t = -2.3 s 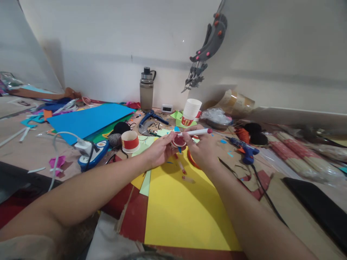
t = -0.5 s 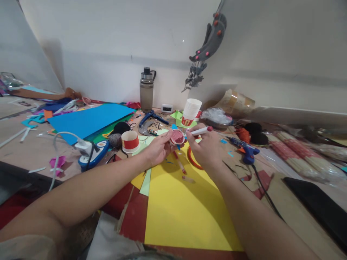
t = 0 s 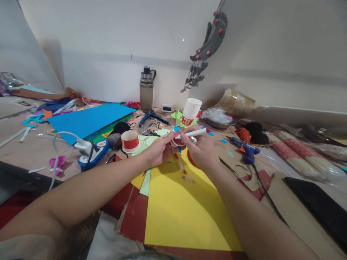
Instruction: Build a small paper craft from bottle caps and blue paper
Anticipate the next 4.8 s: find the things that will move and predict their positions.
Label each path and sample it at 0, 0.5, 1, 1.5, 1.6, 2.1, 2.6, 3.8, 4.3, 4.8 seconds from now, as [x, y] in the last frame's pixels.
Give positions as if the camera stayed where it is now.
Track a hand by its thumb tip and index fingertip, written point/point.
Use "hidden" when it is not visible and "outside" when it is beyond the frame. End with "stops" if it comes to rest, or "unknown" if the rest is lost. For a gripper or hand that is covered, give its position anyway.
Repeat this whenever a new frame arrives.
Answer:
white marker with red end: [194, 133] [203, 131] [198, 131] [199, 132] [201, 132] [197, 133] [197, 133] [202, 133] stops

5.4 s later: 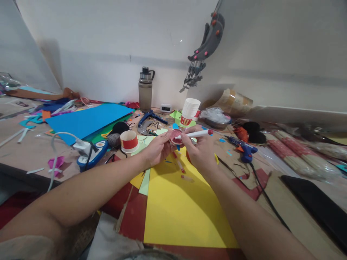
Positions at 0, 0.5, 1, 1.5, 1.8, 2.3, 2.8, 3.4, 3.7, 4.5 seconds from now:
white bottle-cap craft with red and blue details: [176, 137] [176, 135] [169, 134] stops
white marker with red end: [196, 134] [199, 132] [206, 128] [202, 130] [199, 131] [200, 131] [200, 132] [195, 134] [192, 136] hidden
left hand: [172, 129]/[179, 132] [170, 128]/[179, 130] [165, 128]/[173, 129] [162, 126]/[171, 129] [164, 126]/[172, 126] [163, 127]/[172, 128] [163, 125]/[172, 126] [165, 126]/[171, 128] [167, 126]/[171, 129] [165, 125]/[169, 126]
right hand: [180, 134]/[182, 136] [186, 131]/[188, 137] [193, 125]/[193, 126] unknown

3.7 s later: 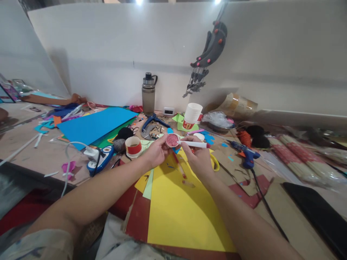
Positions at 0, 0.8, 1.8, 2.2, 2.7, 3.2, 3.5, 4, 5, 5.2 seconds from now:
white bottle-cap craft with red and blue details: [172, 140] [171, 138] [174, 140] [174, 141] [175, 142] [175, 145] [176, 144] [176, 146] [175, 145] [174, 144]
white marker with red end: [194, 144] hidden [192, 144] [192, 143] [200, 139] [196, 142] [195, 143] [192, 147] [191, 143] [191, 143]
left hand: [170, 133]/[174, 136] [168, 132]/[172, 133] [173, 135]/[175, 133] [174, 135]/[176, 134] [172, 133]/[176, 137] [172, 132]/[178, 141] stops

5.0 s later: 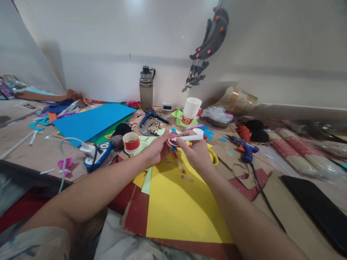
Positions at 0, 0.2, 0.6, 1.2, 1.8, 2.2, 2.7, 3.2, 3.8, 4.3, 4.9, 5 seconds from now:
white bottle-cap craft with red and blue details: [173, 140] [172, 139] [172, 139] [173, 138] [169, 134] [168, 133] [168, 133] [167, 133] [171, 133] [172, 136] [174, 136] [175, 136]
white marker with red end: [189, 138] [189, 138] [192, 139] [200, 135] [225, 127] [214, 132] hidden hidden [213, 139] stops
left hand: [169, 128]/[176, 137] [169, 128]/[176, 136] [174, 134]/[177, 135] [179, 141]/[178, 133] [176, 138]/[174, 132] [173, 137]/[173, 132] [174, 138]/[171, 131] [174, 137]/[170, 131] [173, 140]/[174, 128] [173, 142]/[176, 130] [177, 144]/[177, 130] [177, 144]/[177, 132]
right hand: [177, 138]/[177, 139] [177, 139]/[178, 142] [181, 135]/[179, 134] [186, 131]/[184, 130] [211, 121]/[209, 117] [211, 130]/[208, 125] [198, 139]/[210, 137] [199, 136]/[206, 136] [199, 152]/[197, 145] [200, 150]/[200, 140] [177, 140]/[177, 138] [179, 140]/[178, 138]

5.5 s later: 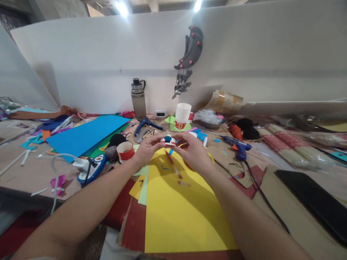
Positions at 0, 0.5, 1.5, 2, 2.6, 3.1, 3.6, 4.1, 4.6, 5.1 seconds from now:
left hand: [167, 143]/[169, 139] [169, 151]/[168, 142] [168, 151]/[168, 142] [167, 144]/[165, 134] [173, 146]/[170, 135] [174, 151]/[171, 133] [171, 147]/[170, 133] [172, 146]/[173, 135] [170, 144]/[173, 141] [169, 145]/[170, 134]

